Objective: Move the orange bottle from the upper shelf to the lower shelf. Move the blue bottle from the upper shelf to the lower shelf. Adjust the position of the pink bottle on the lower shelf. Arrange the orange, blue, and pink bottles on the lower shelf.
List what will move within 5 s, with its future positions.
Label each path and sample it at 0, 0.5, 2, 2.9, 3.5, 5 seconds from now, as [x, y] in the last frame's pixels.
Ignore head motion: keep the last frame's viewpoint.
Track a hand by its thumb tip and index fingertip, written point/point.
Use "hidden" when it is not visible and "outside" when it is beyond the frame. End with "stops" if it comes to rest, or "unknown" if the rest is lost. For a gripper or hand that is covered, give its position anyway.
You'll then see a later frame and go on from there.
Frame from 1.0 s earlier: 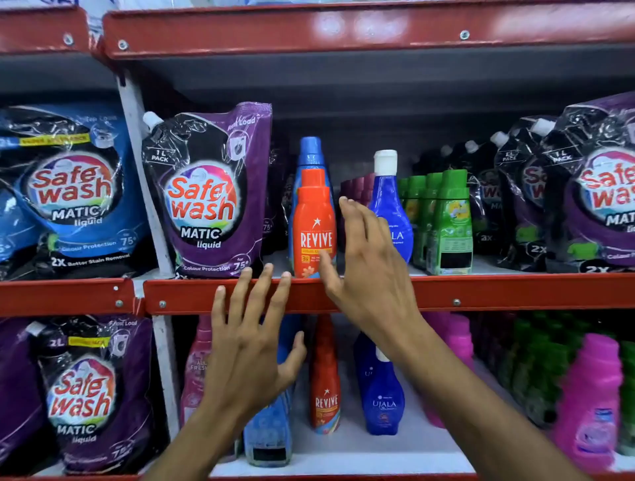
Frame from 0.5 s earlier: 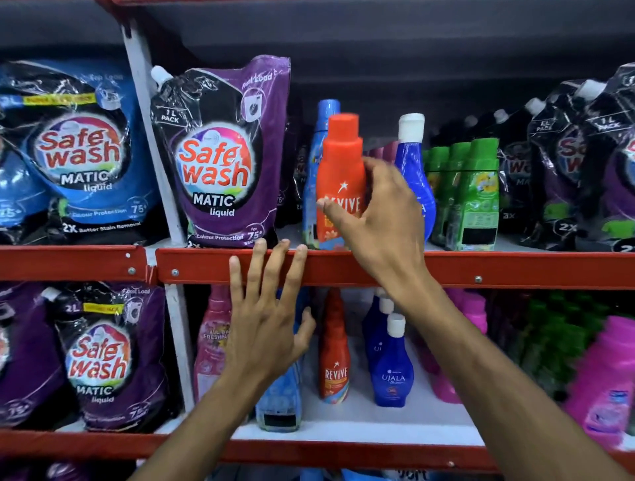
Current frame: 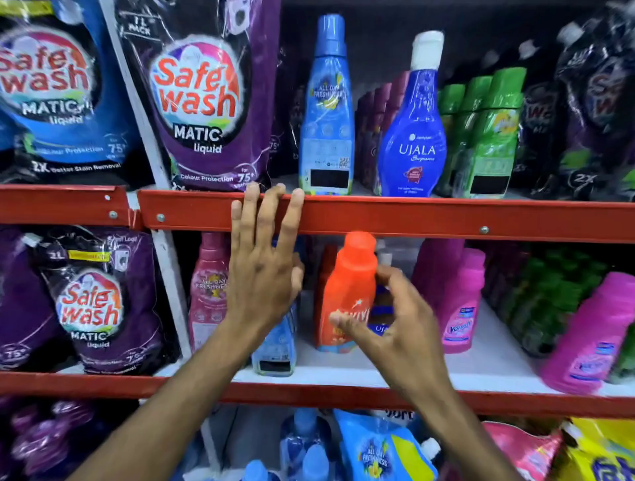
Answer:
orange Revive bottle: [348, 292] [331, 332] stops
dark blue Ujala bottle: [414, 129] [414, 129] [492, 111] [394, 331] stops
pink Vanish bottle: [592, 335] [592, 335] [592, 335] [592, 335] [592, 335] [482, 320]
left hand: [291, 259]/[291, 188] [280, 262]/[291, 189] [346, 264]/[358, 193] [342, 267]/[357, 193] [442, 424]/[458, 376] [392, 410]/[400, 390]
right hand: [331, 316]/[358, 269] [317, 350]/[341, 318] [436, 160]/[538, 95] [369, 358]/[407, 325] [511, 365]/[571, 337] [445, 347]/[507, 331]

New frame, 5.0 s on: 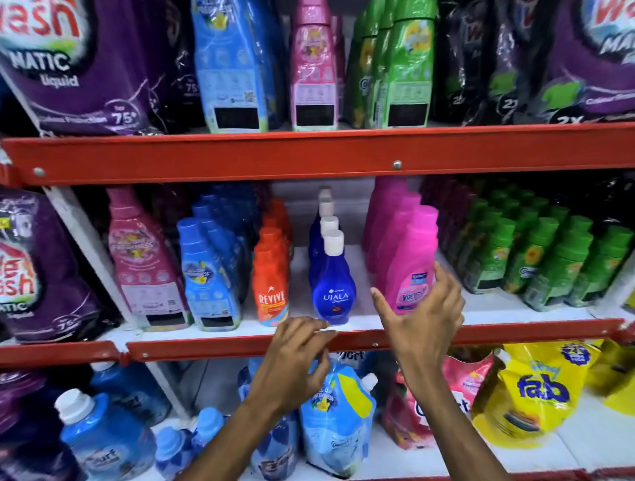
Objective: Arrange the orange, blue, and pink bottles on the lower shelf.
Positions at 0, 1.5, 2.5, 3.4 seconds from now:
left hand: [325, 351]/[333, 332] [261, 320]/[260, 310] [318, 310]/[314, 296] [400, 309]/[389, 296]
right hand: [375, 288]/[435, 269] [316, 323]/[310, 314] [347, 311]/[351, 289] [431, 306]/[428, 289]

